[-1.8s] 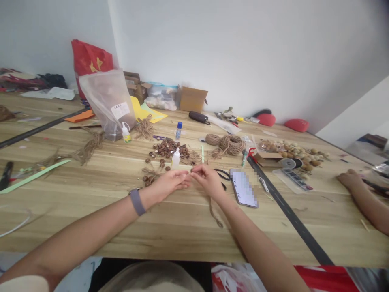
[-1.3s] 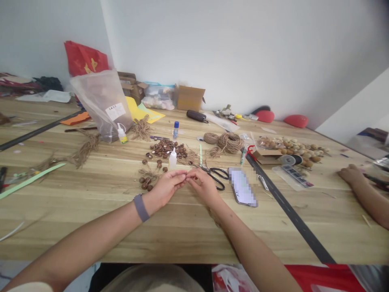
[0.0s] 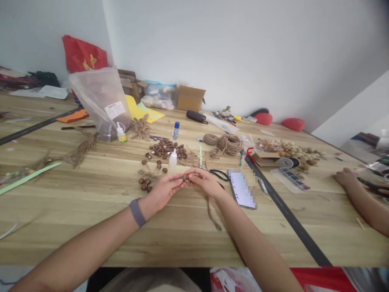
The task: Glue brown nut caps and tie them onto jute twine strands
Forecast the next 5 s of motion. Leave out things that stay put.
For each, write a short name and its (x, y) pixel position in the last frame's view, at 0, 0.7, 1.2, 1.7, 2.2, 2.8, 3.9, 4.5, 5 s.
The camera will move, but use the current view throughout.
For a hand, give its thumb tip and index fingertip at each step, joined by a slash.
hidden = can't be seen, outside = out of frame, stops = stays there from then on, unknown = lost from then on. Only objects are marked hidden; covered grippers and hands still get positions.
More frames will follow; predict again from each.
brown nut cap: (184, 178) (181, 175) (183, 179) (181, 181) (179, 183) (182, 180) (183, 183) hidden hidden
brown nut cap: hidden hidden hidden hidden (181, 155) (185, 179) (185, 183) (189, 187) (189, 187)
left hand: (184, 181)/(185, 176) (186, 178)/(183, 169) (184, 178)/(185, 176) (183, 180)/(185, 177) (181, 176)/(183, 174) (185, 180)/(186, 175) (188, 182)/(188, 184) (182, 178)/(182, 180) (181, 176)/(180, 180)
right hand: (188, 176)/(184, 174) (190, 177)/(188, 171) (184, 181)/(179, 174) (185, 180)/(176, 176) (181, 158)/(179, 158) (182, 181)/(185, 183) (184, 184)/(184, 187) (220, 175)/(214, 175) (260, 192)/(254, 200)

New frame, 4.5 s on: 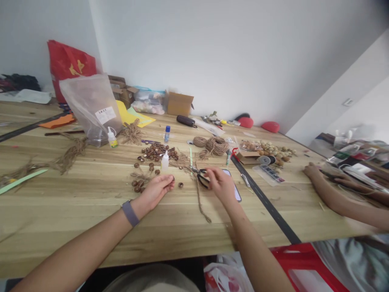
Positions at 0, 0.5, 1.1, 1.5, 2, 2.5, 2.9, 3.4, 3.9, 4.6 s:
right hand: (209, 172)/(203, 173) (243, 185)/(239, 193) (235, 182)/(236, 191) (238, 183)/(238, 192) (239, 183)/(238, 193) (233, 180)/(235, 190) (235, 182)/(236, 191) (238, 182)/(237, 193) (242, 184)/(238, 198) (241, 184)/(235, 197)

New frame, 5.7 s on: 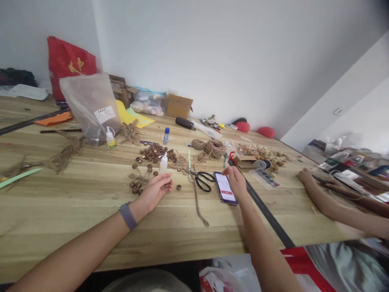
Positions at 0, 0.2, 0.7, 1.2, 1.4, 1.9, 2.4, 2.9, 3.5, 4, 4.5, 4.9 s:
black-handled scissors: (198, 176) (198, 178) (203, 167) (206, 169) (199, 172) (180, 181) (179, 183) (178, 182) (179, 183) (178, 182) (179, 182) (176, 185)
brown nut cap: hidden hidden (171, 187) (169, 184) (170, 177) (168, 173) (169, 177) stops
length of jute twine: (197, 206) (197, 206) (193, 195) (200, 174) (201, 172) (202, 168) stops
left hand: (170, 180)/(171, 177) (170, 181)/(172, 177) (171, 183)/(172, 180) (172, 181)/(172, 178) (170, 178)/(170, 173) (168, 179)/(166, 171) (169, 180)/(167, 174) (171, 179)/(169, 173) (170, 179)/(168, 174) (172, 178)/(170, 173) (172, 178)/(172, 175) (170, 178)/(172, 181)
right hand: (227, 169)/(221, 174) (202, 173)/(198, 172) (207, 174)/(209, 166) (208, 172)/(207, 165) (193, 174)/(195, 168) (176, 187)/(178, 177) (175, 189)/(176, 180) (175, 189)/(176, 178) (173, 188)/(177, 183) (173, 187)/(178, 181) (172, 187)/(178, 182) (170, 189)/(175, 184)

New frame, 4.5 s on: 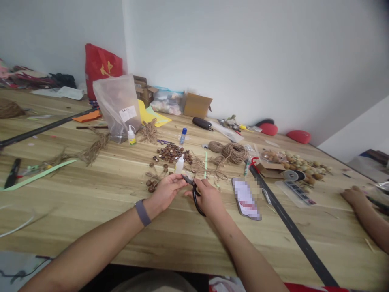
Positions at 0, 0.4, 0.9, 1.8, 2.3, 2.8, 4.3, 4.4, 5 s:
black-handled scissors: (194, 187) (192, 190) (193, 190) (195, 192) (195, 192) (195, 193) (202, 184) (202, 185) (194, 187)
brown nut cap: (185, 178) (183, 180) (183, 183) hidden hidden hidden (190, 185) (191, 185) (186, 179)
left hand: (188, 181)/(187, 178) (185, 181)/(187, 185) (187, 185)/(187, 189) (188, 187)/(187, 194) (192, 192)/(190, 195) (191, 195)/(190, 203) (194, 191)/(193, 183) (194, 189)/(192, 182) (189, 183)/(187, 175)
right hand: (187, 190)/(193, 186) (185, 192)/(189, 187) (186, 193)/(190, 186) (187, 195)/(192, 190) (187, 197)/(191, 189) (191, 196)/(194, 191) (191, 184)/(193, 177) (192, 183)/(193, 177) (190, 190)/(190, 181)

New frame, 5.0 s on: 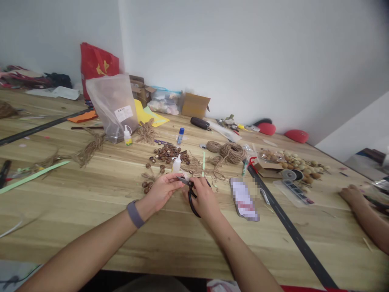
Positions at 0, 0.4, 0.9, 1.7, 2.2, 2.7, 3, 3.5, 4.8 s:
left hand: (185, 184)/(183, 176) (186, 185)/(185, 178) (184, 181)/(183, 178) (186, 183)/(186, 184) (181, 185)/(180, 192) (182, 185)/(179, 193) (183, 186)/(179, 193) (184, 186)/(186, 190) (183, 184)/(177, 193)
right hand: (187, 191)/(187, 182) (186, 189)/(190, 186) (187, 189)/(189, 185) (187, 188)/(188, 185) (186, 190)/(187, 188) (188, 193)/(186, 193) (188, 193)/(186, 197) (187, 192)/(186, 185) (188, 194)/(185, 185)

